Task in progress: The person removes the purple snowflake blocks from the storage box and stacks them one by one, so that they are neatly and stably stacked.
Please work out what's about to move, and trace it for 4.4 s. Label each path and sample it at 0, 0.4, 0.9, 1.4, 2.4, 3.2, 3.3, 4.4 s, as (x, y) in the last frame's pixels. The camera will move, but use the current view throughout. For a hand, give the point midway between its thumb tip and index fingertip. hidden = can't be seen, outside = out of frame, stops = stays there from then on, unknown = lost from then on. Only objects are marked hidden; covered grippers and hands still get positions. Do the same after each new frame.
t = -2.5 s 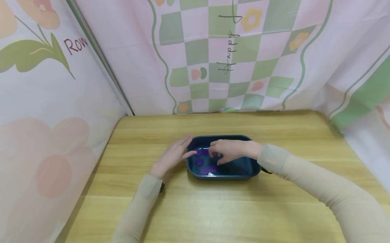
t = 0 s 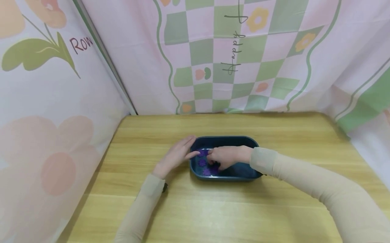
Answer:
purple snowflake block: (215, 170) (215, 170) (215, 170) (215, 169) (218, 168) (223, 163) (225, 162) (236, 154)
right hand: (222, 169) (223, 170) (222, 170) (223, 170) (226, 170) (231, 165) (233, 164) (245, 156)

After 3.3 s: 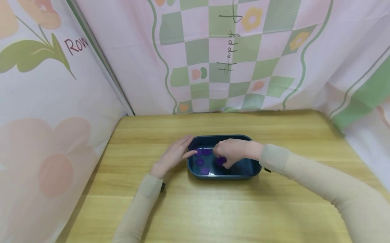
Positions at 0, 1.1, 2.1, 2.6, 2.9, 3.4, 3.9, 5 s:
purple snowflake block: (222, 161) (232, 152) (242, 147) (248, 145) (251, 144) (256, 145) (261, 146) (268, 151)
right hand: (230, 162) (241, 154) (252, 149) (258, 147) (261, 147) (267, 146) (271, 148) (278, 153)

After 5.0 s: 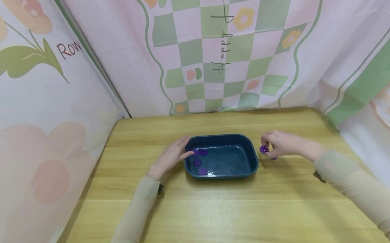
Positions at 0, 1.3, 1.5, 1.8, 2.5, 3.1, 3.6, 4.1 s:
purple snowflake block: (264, 149) (273, 154) stops
right hand: (274, 151) (282, 155) (282, 155) (281, 156) (281, 156) (281, 156) (281, 155) (280, 151)

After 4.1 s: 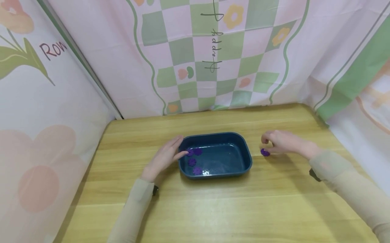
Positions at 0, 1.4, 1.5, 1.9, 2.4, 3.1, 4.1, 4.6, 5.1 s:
right hand: (272, 148) (249, 134) (247, 135) (239, 135) (233, 137) (225, 143) (216, 147) (213, 150) (210, 152)

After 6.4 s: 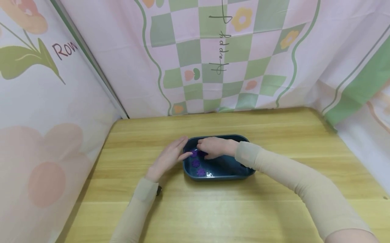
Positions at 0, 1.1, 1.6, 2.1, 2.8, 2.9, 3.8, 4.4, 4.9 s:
purple snowflake block: (201, 153) (202, 154) (203, 155) (204, 156) (204, 157) (204, 156) (208, 155) (216, 149) (225, 144)
right hand: (210, 155) (212, 156) (212, 157) (212, 158) (212, 158) (212, 158) (216, 156) (226, 151) (234, 146)

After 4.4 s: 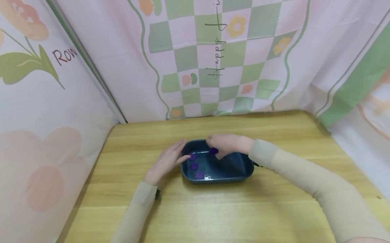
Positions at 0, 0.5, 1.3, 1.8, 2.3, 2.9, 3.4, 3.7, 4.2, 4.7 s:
purple snowflake block: (213, 151) (222, 146) (243, 138) (255, 143) (263, 149) (267, 155) stops
right hand: (223, 153) (231, 149) (252, 140) (265, 145) (273, 152) (276, 156) (276, 158) (276, 158) (276, 157) (273, 152)

